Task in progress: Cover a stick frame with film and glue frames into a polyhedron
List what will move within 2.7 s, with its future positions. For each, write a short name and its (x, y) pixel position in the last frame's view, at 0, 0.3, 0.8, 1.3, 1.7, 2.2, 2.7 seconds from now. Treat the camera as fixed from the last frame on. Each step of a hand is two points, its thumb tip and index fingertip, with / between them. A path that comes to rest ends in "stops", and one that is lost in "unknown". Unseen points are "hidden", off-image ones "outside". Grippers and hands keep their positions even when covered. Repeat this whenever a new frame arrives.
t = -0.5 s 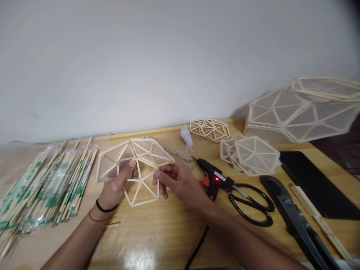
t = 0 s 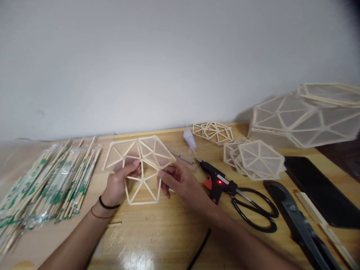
left hand: (139, 161)/(139, 170) (143, 161)/(144, 169) (140, 159)/(143, 174) (142, 159)/(137, 173) (139, 162)/(139, 174) (114, 161)/(132, 140) (110, 151)/(139, 161)
right hand: (154, 173)/(165, 175) (154, 173)/(161, 172) (167, 162)/(169, 159) (165, 161)/(167, 158) (166, 161)/(168, 162) (153, 184)/(156, 181) (154, 180)/(157, 178)

